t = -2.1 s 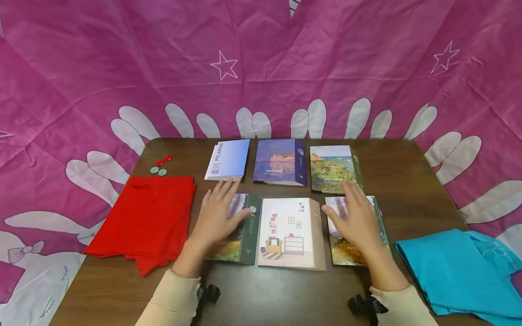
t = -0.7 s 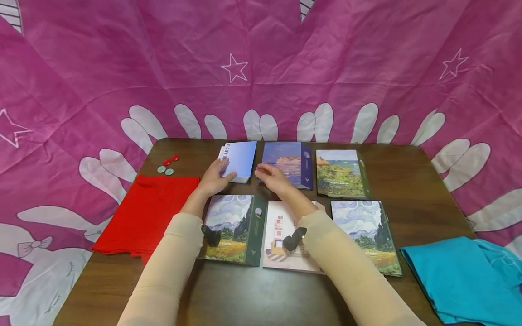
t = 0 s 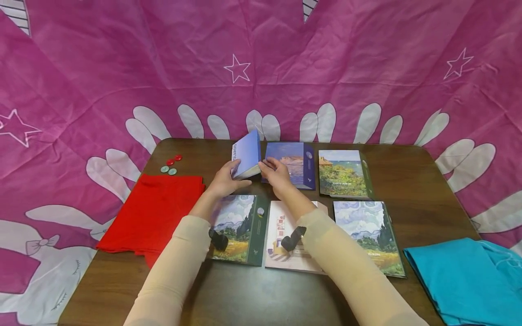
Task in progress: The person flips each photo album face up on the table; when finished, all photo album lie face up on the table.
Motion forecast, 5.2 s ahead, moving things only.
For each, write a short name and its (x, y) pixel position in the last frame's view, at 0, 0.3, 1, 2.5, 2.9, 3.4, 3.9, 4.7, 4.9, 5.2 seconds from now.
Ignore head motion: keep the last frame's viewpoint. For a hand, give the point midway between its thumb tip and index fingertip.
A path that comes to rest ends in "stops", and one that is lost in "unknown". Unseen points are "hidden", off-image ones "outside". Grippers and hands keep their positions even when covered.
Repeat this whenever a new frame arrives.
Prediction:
light blue Polaroid photo album: (246, 155) (251, 151) (232, 158) (237, 164) stops
purple seascape photo album: (290, 165) (290, 165) (290, 165) (289, 165) (291, 166) (292, 163) (302, 157) (282, 168) (287, 169) (287, 168)
left hand: (242, 170) (247, 166) (218, 159) (266, 163) (274, 166) (281, 172) (296, 161) (262, 158) (267, 160) (266, 160)
right hand: (259, 160) (259, 154) (242, 168) (308, 159) (307, 162) (310, 157) (310, 148) (294, 166) (296, 163) (300, 163)

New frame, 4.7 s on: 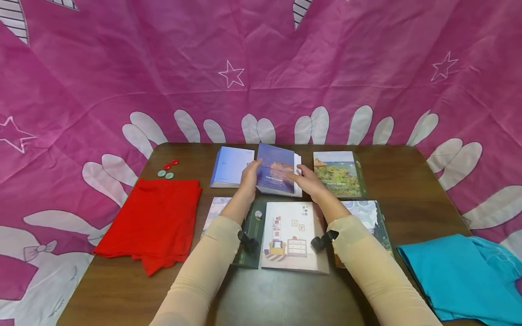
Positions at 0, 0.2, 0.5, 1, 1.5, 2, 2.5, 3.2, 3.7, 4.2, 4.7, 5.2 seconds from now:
green coastal landscape photo album: (338, 174) (338, 174) (338, 174) (338, 174) (338, 174) (337, 173) (339, 165) (327, 163) (331, 168) (335, 174) stops
left hand: (257, 160) (263, 162) (262, 162) (272, 162) (310, 170) (317, 175) (327, 173) (323, 150) (314, 160) (309, 165) (279, 169) (244, 186)
right hand: (288, 168) (291, 164) (295, 165) (312, 158) (350, 157) (354, 163) (354, 157) (334, 155) (341, 163) (347, 163) (330, 169) (290, 192)

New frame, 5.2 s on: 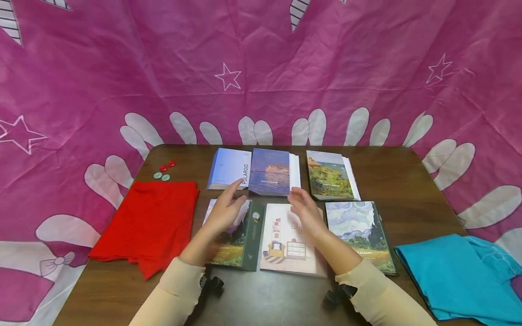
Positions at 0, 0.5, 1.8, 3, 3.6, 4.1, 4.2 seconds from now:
wheat field painting photo album: (228, 234) (228, 233) (248, 225) (228, 221) (222, 225) stops
left hand: (242, 188) (213, 209) (237, 216) (218, 207) (205, 207) stops
right hand: (288, 193) (258, 219) (260, 211) (243, 214) stops

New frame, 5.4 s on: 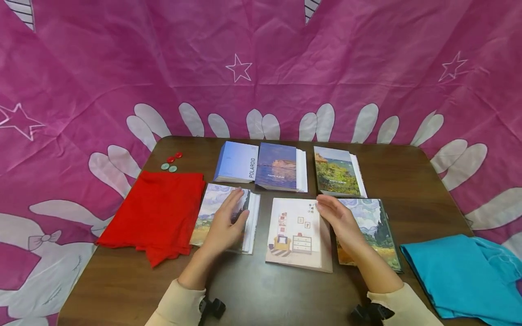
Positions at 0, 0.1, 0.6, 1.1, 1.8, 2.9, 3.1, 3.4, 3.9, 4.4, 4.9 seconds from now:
pale pink room illustration photo album: (299, 234) (299, 234) (294, 233) (300, 230) (320, 223) (292, 226) (291, 225) stops
left hand: (244, 202) (250, 203) (276, 224) (290, 225) (304, 210) (272, 211) (273, 211) (277, 205) (318, 210) (342, 223) (339, 225)
right hand: (315, 203) (318, 206) (320, 210) (320, 210) (330, 197) (305, 213) (304, 213) (313, 211) (347, 203) (377, 209) (373, 216)

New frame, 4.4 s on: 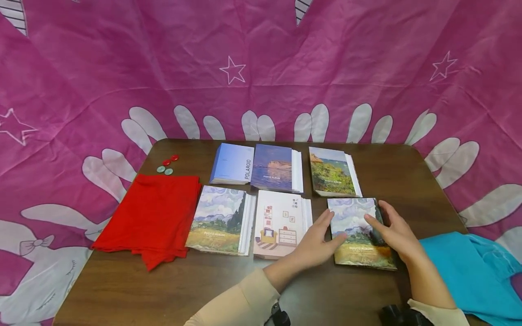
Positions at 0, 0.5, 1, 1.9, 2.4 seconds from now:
wheat field painting photo album: (360, 233) (351, 232) (365, 227) (341, 231) (349, 230)
left hand: (338, 222) (335, 224) (351, 226) (325, 214) (329, 213)
right hand: (372, 208) (368, 214) (382, 205) (356, 216) (363, 213)

